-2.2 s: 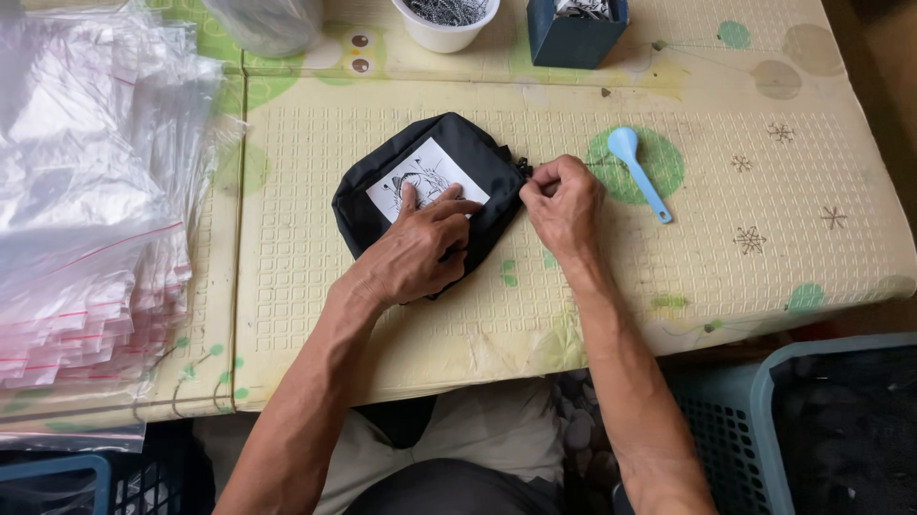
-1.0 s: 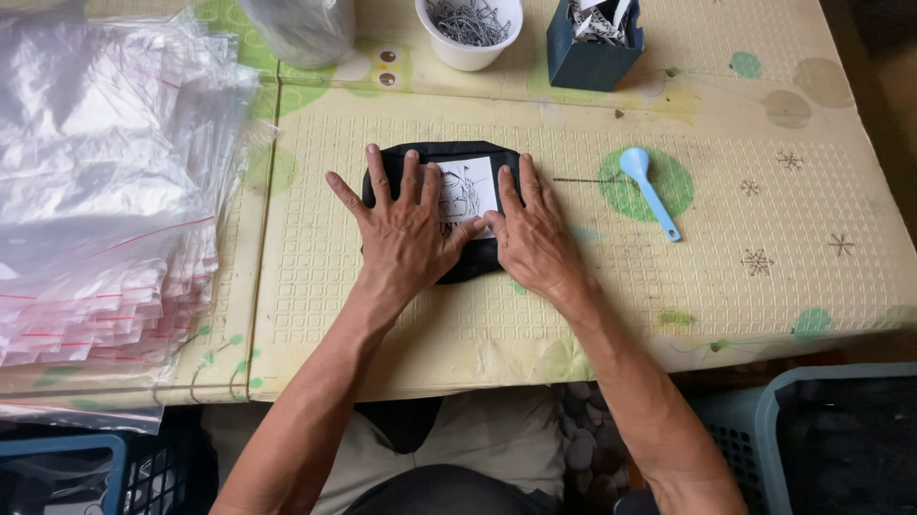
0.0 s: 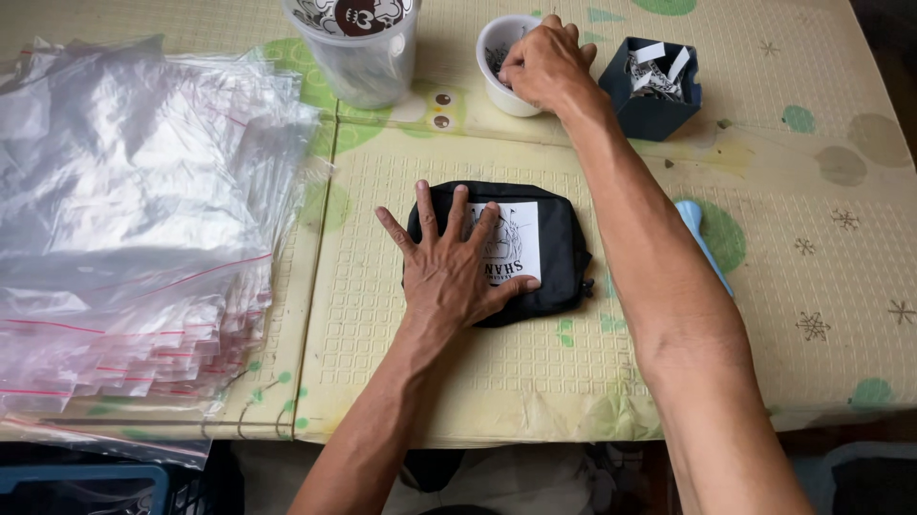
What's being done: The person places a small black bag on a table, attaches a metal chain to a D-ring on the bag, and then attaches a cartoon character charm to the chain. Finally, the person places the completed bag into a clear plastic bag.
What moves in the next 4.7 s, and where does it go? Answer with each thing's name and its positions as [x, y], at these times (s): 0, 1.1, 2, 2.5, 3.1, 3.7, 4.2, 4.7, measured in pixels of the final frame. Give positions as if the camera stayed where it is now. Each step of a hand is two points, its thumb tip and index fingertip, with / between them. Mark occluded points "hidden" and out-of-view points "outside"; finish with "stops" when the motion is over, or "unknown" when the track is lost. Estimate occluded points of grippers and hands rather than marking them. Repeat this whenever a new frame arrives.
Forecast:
bunch of thin silver chains: hidden [530, 274] [508, 270] [504, 270] [504, 269] [500, 264] stops
left hand: [538, 287]/[494, 207] [527, 250]/[508, 216] [501, 224]/[493, 211] [501, 234]/[487, 206] [493, 241]/[483, 208] [477, 243]/[481, 210] [481, 232]/[478, 211] [491, 229]/[482, 213]
right hand: [504, 77]/[504, 77] [518, 244]/[515, 252] [498, 245]/[490, 239] [490, 259]/[492, 245] [496, 261]/[502, 236] [492, 264]/[497, 240] [497, 259]/[499, 243] [498, 260]/[498, 250]

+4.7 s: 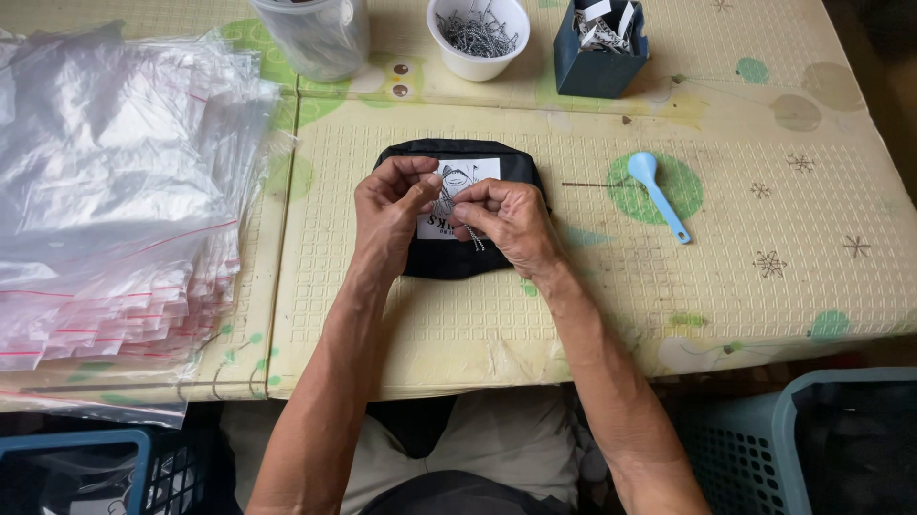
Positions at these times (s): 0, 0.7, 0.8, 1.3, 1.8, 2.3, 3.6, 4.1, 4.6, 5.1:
bunch of thin silver chains: [453, 212] [453, 208] [453, 208] [465, 196] [470, 186] [466, 192] [532, 267] [571, 270] [562, 259] [565, 257]
left hand: [442, 178]/[434, 165] [442, 182]/[435, 167] [444, 181]/[436, 167] [457, 181]/[449, 171] [458, 177]/[446, 165] [459, 186]/[454, 173] [509, 265]/[498, 236] [521, 262]/[502, 236] stops
right hand: [453, 209]/[452, 200] [459, 215]/[453, 210] [460, 213]/[454, 209] [457, 197]/[462, 184] [475, 182]/[471, 181] [467, 189]/[466, 191] [535, 263]/[532, 266] [549, 260]/[547, 264] [545, 249]/[546, 251] [553, 243]/[549, 249]

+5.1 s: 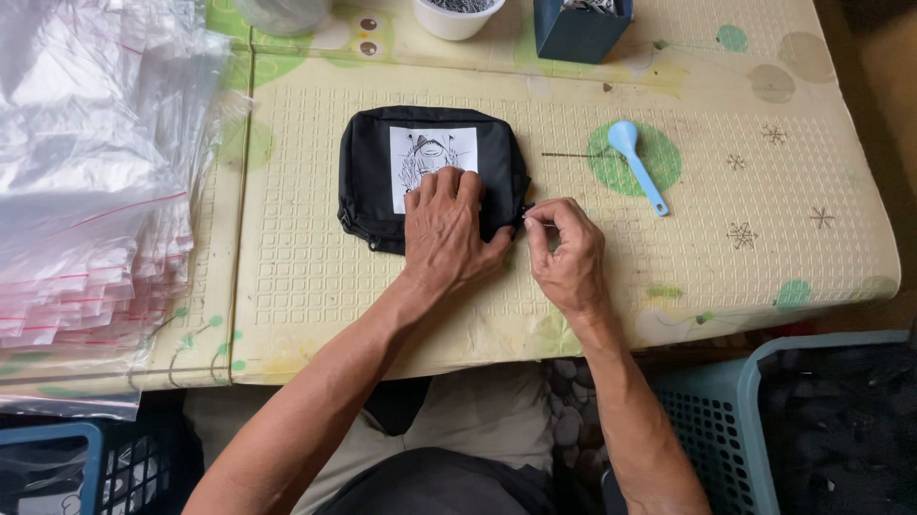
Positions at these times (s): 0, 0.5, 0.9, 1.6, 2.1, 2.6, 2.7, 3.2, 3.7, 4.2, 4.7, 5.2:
left hand: [502, 234]/[476, 202] [516, 237]/[519, 223] [510, 226]/[511, 224] [504, 222]/[514, 215] [506, 217]/[518, 215] [503, 217]/[510, 218] [504, 216]/[511, 218] [502, 224]/[510, 213] [502, 225]/[514, 212] [504, 224]/[506, 212] [502, 219]/[510, 209] [506, 212]/[509, 208]

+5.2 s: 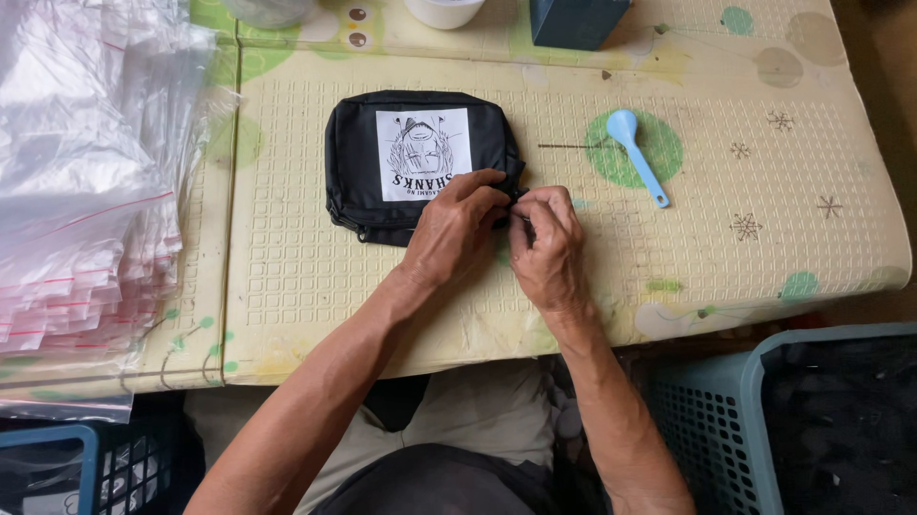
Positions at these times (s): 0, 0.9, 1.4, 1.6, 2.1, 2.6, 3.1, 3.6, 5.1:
left hand: [501, 207]/[504, 203] [501, 208]/[504, 202] [499, 199]/[502, 196] [494, 199]/[499, 195] [487, 195]/[496, 191] [491, 203]/[495, 197] [487, 205]/[501, 201] [497, 208]/[499, 200] [485, 188]/[493, 180]
right hand: [519, 211]/[515, 215] [518, 207]/[516, 210] [522, 203]/[519, 207] [521, 202]/[521, 207] [507, 192]/[510, 199] [503, 199]/[506, 206] [510, 203]/[512, 208] [507, 206]/[509, 206] [501, 196]/[502, 199]

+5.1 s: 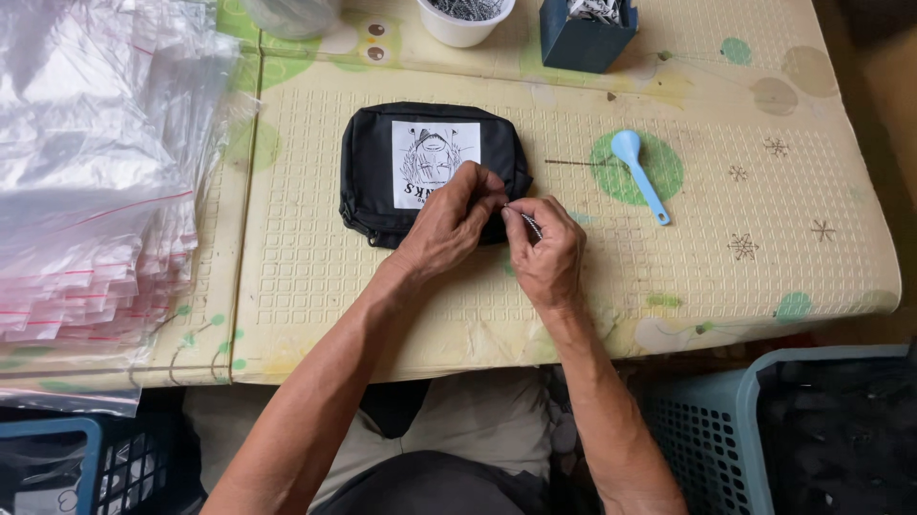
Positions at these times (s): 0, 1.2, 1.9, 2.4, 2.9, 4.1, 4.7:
cartoon character charm: hidden hidden hidden outside outside [474, 190] [478, 194]
left hand: [494, 200]/[502, 192] [500, 199]/[490, 195] [449, 109]/[429, 104] outside outside [478, 202]/[483, 195] [476, 206]/[481, 197]

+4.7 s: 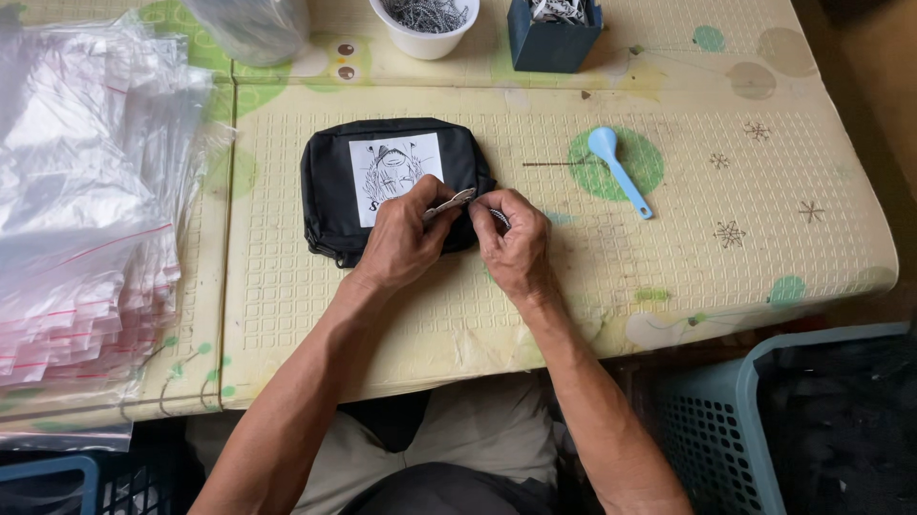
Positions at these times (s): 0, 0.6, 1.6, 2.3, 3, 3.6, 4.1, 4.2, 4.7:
cartoon character charm: [451, 202] [454, 206] [464, 230] [465, 240] [460, 224] [456, 197] stops
left hand: [451, 214]/[455, 205] [454, 214]/[460, 204] [462, 206]/[453, 185] [469, 213]/[468, 216] [463, 234]/[469, 206] [471, 229]/[470, 215] [469, 224]/[468, 215] stops
right hand: [478, 200]/[477, 207] [475, 201]/[473, 207] [478, 210]/[471, 212] [475, 223]/[469, 220] [474, 217]/[474, 219] stops

